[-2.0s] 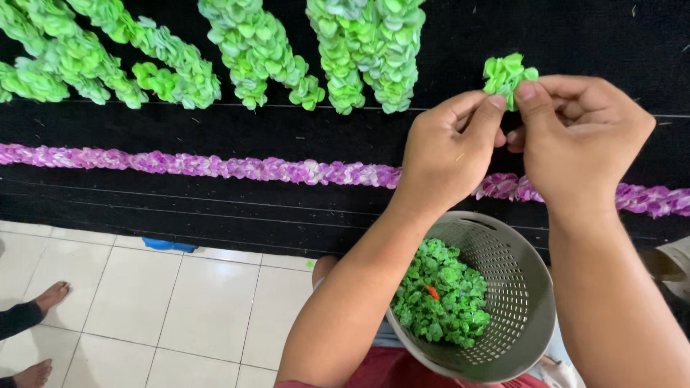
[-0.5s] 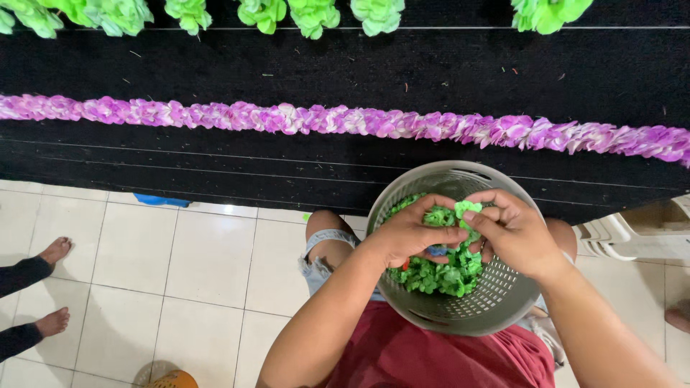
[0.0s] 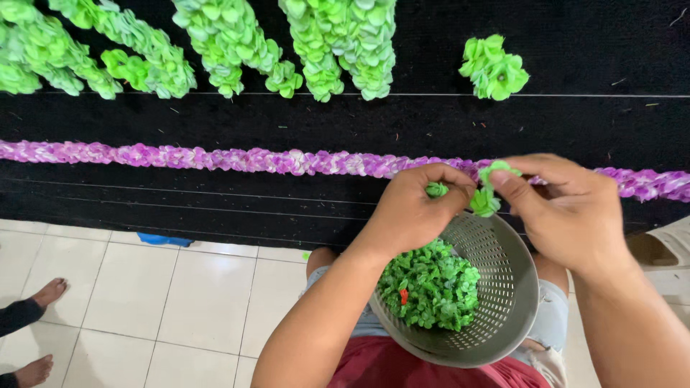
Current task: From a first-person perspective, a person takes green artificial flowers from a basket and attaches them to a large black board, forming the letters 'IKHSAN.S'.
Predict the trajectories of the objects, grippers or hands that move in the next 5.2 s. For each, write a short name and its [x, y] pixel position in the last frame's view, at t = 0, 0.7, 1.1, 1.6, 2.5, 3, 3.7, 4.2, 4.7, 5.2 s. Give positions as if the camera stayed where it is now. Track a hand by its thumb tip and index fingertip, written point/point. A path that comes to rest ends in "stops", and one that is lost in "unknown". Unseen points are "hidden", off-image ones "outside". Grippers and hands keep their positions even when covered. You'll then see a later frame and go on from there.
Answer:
orange artificial flower: [404, 296] [404, 296] [404, 296] [404, 296] [404, 296] [404, 296] [404, 296] [404, 296] [432, 266] [459, 237]
blue artificial flower: hidden hidden hidden hidden [565, 121] [515, 206] [579, 315] hidden hidden hidden
green artificial flower: [498, 172] [532, 124] [541, 77] hidden hidden hidden hidden hidden hidden hidden
bunch of green artificial flowers: [437, 191] [466, 147] [485, 132] [558, 61] [566, 69] [566, 69] hidden hidden hidden hidden
green artificial flower: hidden hidden hidden hidden hidden hidden hidden hidden [417, 242] [417, 226]
left hand: [467, 195]/[475, 198] [505, 149]/[508, 143] [500, 149]/[513, 122] [497, 187]/[526, 87] [515, 170]/[563, 82] [479, 175]/[482, 142] [435, 320]/[434, 312] [439, 273]/[438, 283] [424, 251]/[428, 249] [415, 245]/[423, 239]
right hand: [498, 179]/[500, 171] [538, 126]/[537, 124] [535, 114]/[544, 114] [561, 68]/[568, 82] [563, 130]/[568, 119] [529, 210]/[533, 209] [585, 313]/[570, 301] [612, 269]/[614, 256] [420, 287]/[424, 288] [450, 252]/[447, 241]

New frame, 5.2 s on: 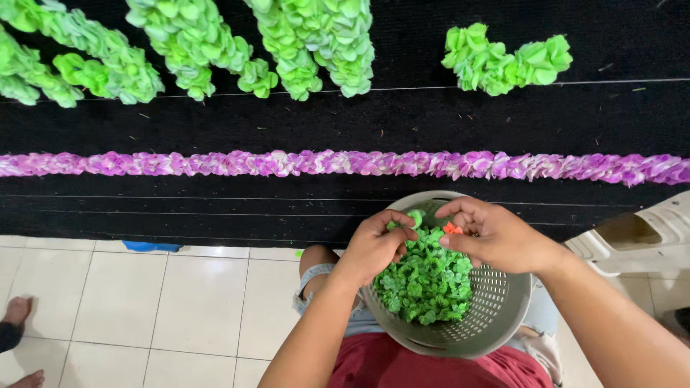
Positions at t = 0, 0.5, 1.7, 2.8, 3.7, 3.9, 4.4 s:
orange artificial flower: [453, 228] [392, 81] [403, 80] stops
green artificial flower: [410, 220] [410, 208] [424, 243] [497, 130] [580, 74] [583, 74] [545, 45]
left hand: [409, 239]/[417, 232] [410, 218]/[422, 207] [434, 251]/[430, 249] [486, 134]/[508, 66] [501, 127]/[542, 76] [501, 124]/[551, 68] [510, 151]/[537, 73]
right hand: [445, 244]/[441, 233] [406, 81]/[413, 91] [424, 313]/[419, 309] [550, 52]/[565, 68] [604, 69]/[612, 72] [603, 67]/[612, 72] [574, 45]/[572, 59]

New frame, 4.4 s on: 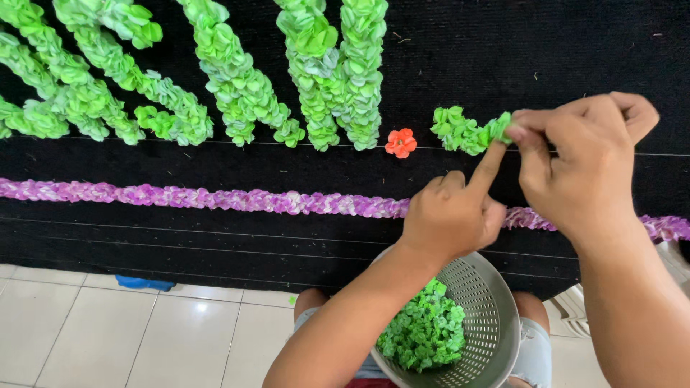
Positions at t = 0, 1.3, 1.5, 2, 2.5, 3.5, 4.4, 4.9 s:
green artificial flower: [502, 127] [514, 113] [514, 113] [514, 113] [514, 113] hidden hidden hidden
bunch of green artificial flowers: hidden hidden hidden [420, 274] [430, 256] [463, 186] [454, 184] [477, 171]
green artificial flower: hidden hidden hidden [446, 267] [473, 221] [508, 100] hidden hidden
green artificial flower: hidden hidden hidden hidden hidden hidden [504, 159] [483, 68]
left hand: [483, 203]/[497, 146] [482, 148]/[484, 174] [474, 212]/[478, 213] [435, 277]/[436, 267] [441, 250]/[449, 246] [486, 183]/[476, 163] [485, 184]/[469, 136] [480, 179]/[472, 154]
right hand: [522, 129]/[521, 139] [406, 335]/[406, 301] [418, 341]/[417, 329] [445, 273]/[437, 273] [491, 224]/[479, 225] [509, 133]/[513, 130] [496, 155]/[509, 154] [468, 70]/[498, 78]

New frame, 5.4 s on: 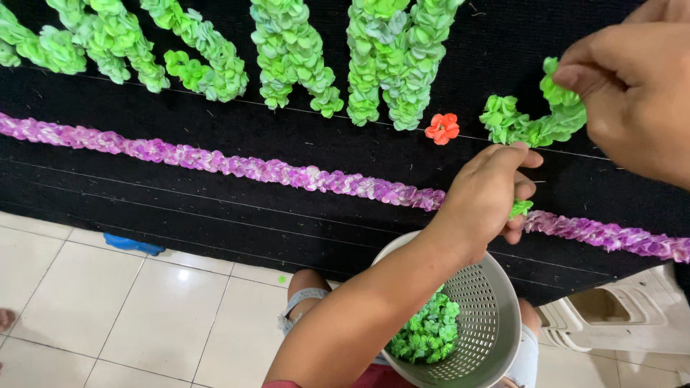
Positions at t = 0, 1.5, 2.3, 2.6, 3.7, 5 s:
green artificial flower: hidden hidden [440, 288] [455, 287] [512, 201] [563, 40]
green artificial flower: hidden hidden [414, 285] [423, 283] [460, 212] [509, 157]
left hand: [520, 154]/[539, 166] [448, 340]/[431, 295] [440, 292]/[429, 269] [443, 292]/[438, 275] [501, 221]/[501, 196] [522, 92]/[525, 96]
right hand: [560, 60]/[561, 65] [443, 305]/[436, 289] [435, 323]/[426, 301] [462, 303]/[439, 288] [512, 209]/[505, 199] [572, 42]/[576, 59]

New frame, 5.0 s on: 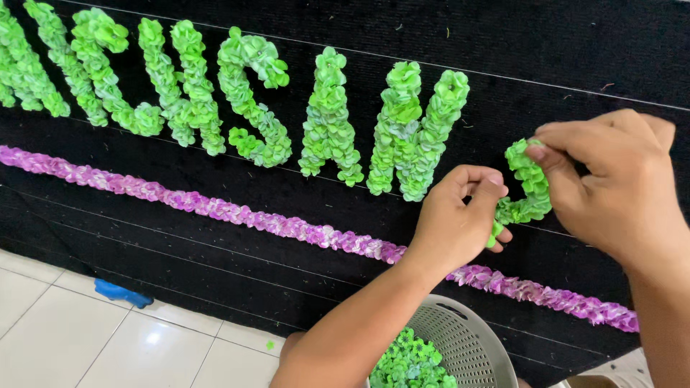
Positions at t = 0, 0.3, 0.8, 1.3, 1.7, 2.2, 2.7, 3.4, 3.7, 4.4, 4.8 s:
green artificial flower: [494, 232] [491, 221] [525, 144] hidden hidden hidden hidden hidden hidden hidden hidden
pale blue-green artificial flower: hidden hidden hidden hidden hidden hidden [455, 373] [504, 246] [539, 140] [547, 126] [547, 126]
bunch of green artificial flowers: hidden hidden hidden hidden hidden hidden [427, 355] [465, 262] [463, 205] [481, 188] [475, 236]
green artificial flower: hidden hidden hidden hidden hidden hidden hidden hidden hidden [512, 203] [522, 248]
left hand: [500, 185]/[502, 187] [481, 165]/[497, 183] [516, 202]/[531, 153] [490, 267]/[491, 226] [434, 344]/[433, 326] [435, 353]/[431, 339] [433, 371]/[432, 361] [471, 258]/[467, 261] [488, 204]/[481, 202] [514, 195]/[515, 189] [505, 226]/[501, 227]
right hand: [531, 155]/[536, 166] [515, 182]/[533, 172] [546, 147]/[550, 126] [536, 182]/[544, 193] [407, 387]/[410, 384] outside [456, 385]/[453, 381] [505, 254]/[506, 251] [551, 136]/[547, 139] [511, 214]/[511, 204] [530, 250]/[515, 246]

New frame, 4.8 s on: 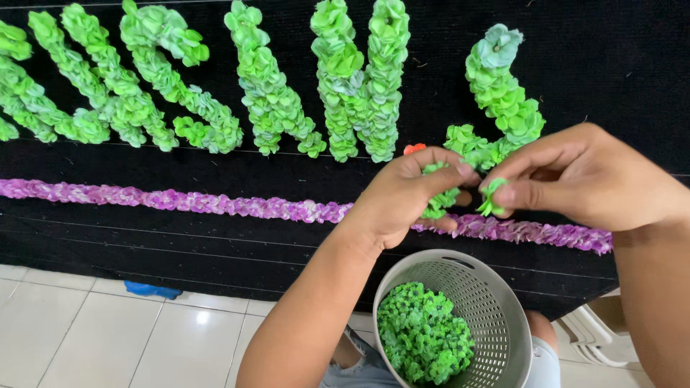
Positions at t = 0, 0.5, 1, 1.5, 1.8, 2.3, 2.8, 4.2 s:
bunch of green artificial flowers: [440, 192] [449, 91] [439, 63] [459, 142] [468, 178] [497, 136] [564, 44] hidden
green artificial flower: [492, 196] [505, 32] hidden hidden hidden hidden hidden hidden
green artificial flower: hidden hidden hidden [525, 136] [561, 34] [543, 15] hidden hidden
left hand: [470, 175]/[467, 176] [475, 104]/[464, 99] [487, 43]/[458, 68] [458, 103]/[472, 142] [478, 149]/[477, 123] [506, 152]/[509, 108] [517, 138]/[502, 116] [442, 157]/[451, 167]
right hand: [500, 197]/[485, 195] [501, 45]/[518, 65] [512, 10]/[525, 43] [531, 132]/[534, 129] [573, 34]/[576, 34] [517, 134]/[517, 165] [571, 34]/[568, 39] unknown

